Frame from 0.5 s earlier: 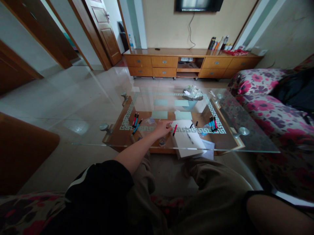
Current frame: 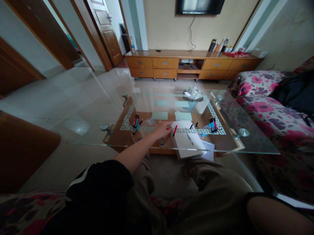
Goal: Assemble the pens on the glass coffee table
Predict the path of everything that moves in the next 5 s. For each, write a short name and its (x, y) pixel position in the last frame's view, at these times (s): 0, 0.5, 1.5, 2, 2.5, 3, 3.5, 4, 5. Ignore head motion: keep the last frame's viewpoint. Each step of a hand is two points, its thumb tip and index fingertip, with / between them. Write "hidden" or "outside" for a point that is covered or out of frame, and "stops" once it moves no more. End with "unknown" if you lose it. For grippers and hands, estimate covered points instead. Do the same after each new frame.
left hand: (172, 130)/(175, 123) (172, 130)/(177, 129) (168, 126)/(172, 126) (169, 128)/(172, 128) (170, 128)/(173, 128) (179, 134)/(181, 130) (178, 139)/(180, 131) (174, 132)/(178, 128) (174, 131)/(174, 133)

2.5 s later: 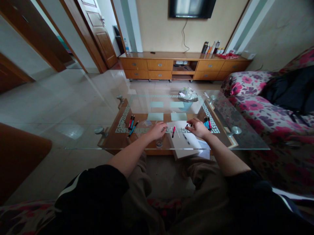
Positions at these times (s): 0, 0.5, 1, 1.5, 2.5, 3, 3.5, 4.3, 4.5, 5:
left hand: (165, 129)/(168, 129) (174, 135)/(176, 130) (173, 139)/(175, 131) (169, 132)/(173, 129) (170, 131)/(170, 134) (169, 131)/(168, 132) (175, 125)/(172, 128) (174, 123)/(172, 123) (173, 123)/(172, 122) (174, 125)/(173, 124)
right hand: (187, 127)/(187, 123) (188, 126)/(188, 121) (193, 126)/(189, 120) (194, 127)/(189, 121) (193, 127)/(190, 122) (194, 119)/(191, 115) (177, 126)/(172, 124) (175, 126)/(176, 124) (174, 128)/(177, 125) (173, 130)/(178, 127)

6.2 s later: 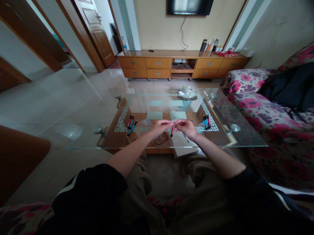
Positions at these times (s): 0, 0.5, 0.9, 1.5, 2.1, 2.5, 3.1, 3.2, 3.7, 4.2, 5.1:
pink pen barrel with black end: (172, 131) (172, 131) (172, 128) (176, 124) (177, 125) (175, 123) (172, 122) stops
left hand: (173, 124)/(174, 123) (174, 132)/(170, 131) (172, 131)/(170, 132) (178, 127)/(175, 128) (178, 128)/(177, 128) (176, 126)/(175, 127) (174, 124)/(173, 125) (174, 124)/(173, 125) (174, 125)/(173, 126) (173, 124)/(172, 125) (173, 124)/(170, 124)
right hand: (173, 126)/(175, 123) (181, 118)/(182, 118) (182, 117)/(183, 118) (179, 117)/(179, 118) (180, 117)/(179, 118) (182, 115)/(182, 117) (190, 117)/(190, 116) (191, 122)/(188, 118) (187, 126)/(185, 122) (192, 120)/(191, 118) (179, 137)/(181, 134)

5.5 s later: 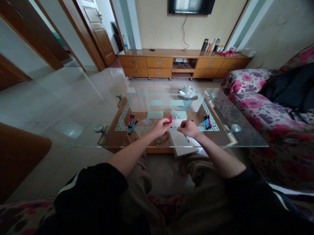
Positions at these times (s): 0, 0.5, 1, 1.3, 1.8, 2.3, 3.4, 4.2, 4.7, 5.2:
pink pen barrel with black end: (171, 121) (172, 123) (175, 126) (175, 125) (175, 124) (175, 125) (174, 125) (174, 125) stops
thin white pen refill: (177, 122) (186, 115) (188, 115) (187, 116) (184, 117) (182, 120) (180, 120) (179, 121) (178, 124) (177, 121)
left hand: (174, 124)/(171, 124) (174, 125)/(173, 125) (176, 128)/(175, 127) (175, 128)/(175, 127) (176, 128)/(175, 129) (176, 128)/(174, 128) (174, 128)/(173, 127) (175, 129)/(173, 129) (175, 134)/(176, 129) (174, 131)/(177, 123)
right hand: (179, 129)/(181, 130) (182, 118)/(183, 119) (184, 116)/(186, 116) (183, 117)/(184, 118) (182, 117)/(184, 117) (183, 116)/(183, 117) (181, 117)/(182, 120) (181, 116)/(181, 120) (179, 120)/(179, 123) (186, 116)/(185, 120)

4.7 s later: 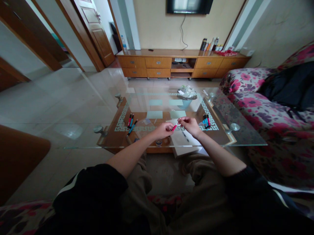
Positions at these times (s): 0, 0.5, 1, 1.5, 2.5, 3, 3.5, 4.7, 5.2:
black pen tip section: hidden (186, 125) (186, 125) (186, 125) (186, 125) (186, 125) (186, 125) (186, 123) (184, 118)
left hand: (174, 133)/(176, 129) (173, 131)/(176, 122) (173, 130)/(175, 122) (173, 131)/(175, 122) (172, 133)/(176, 126) stops
right hand: (178, 119)/(178, 123) (185, 116)/(184, 119) (183, 127)/(179, 123) (182, 128)/(182, 126) (182, 119)/(181, 119) (180, 120)/(180, 122) (183, 116)/(182, 117) (185, 124)/(185, 122) (188, 117)/(188, 116)

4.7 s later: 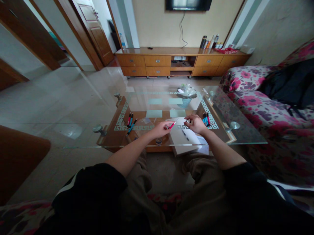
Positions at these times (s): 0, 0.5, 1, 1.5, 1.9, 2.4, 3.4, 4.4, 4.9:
black pen tip section: (185, 122) (184, 117) (183, 117) (181, 119) (177, 122) (177, 123) (177, 124) stops
right hand: (185, 122)/(185, 120) (187, 115)/(187, 115) (187, 115)/(186, 114) (184, 117)/(185, 116) (181, 122)/(180, 120) (180, 124)/(180, 122) (178, 123)/(179, 125) stops

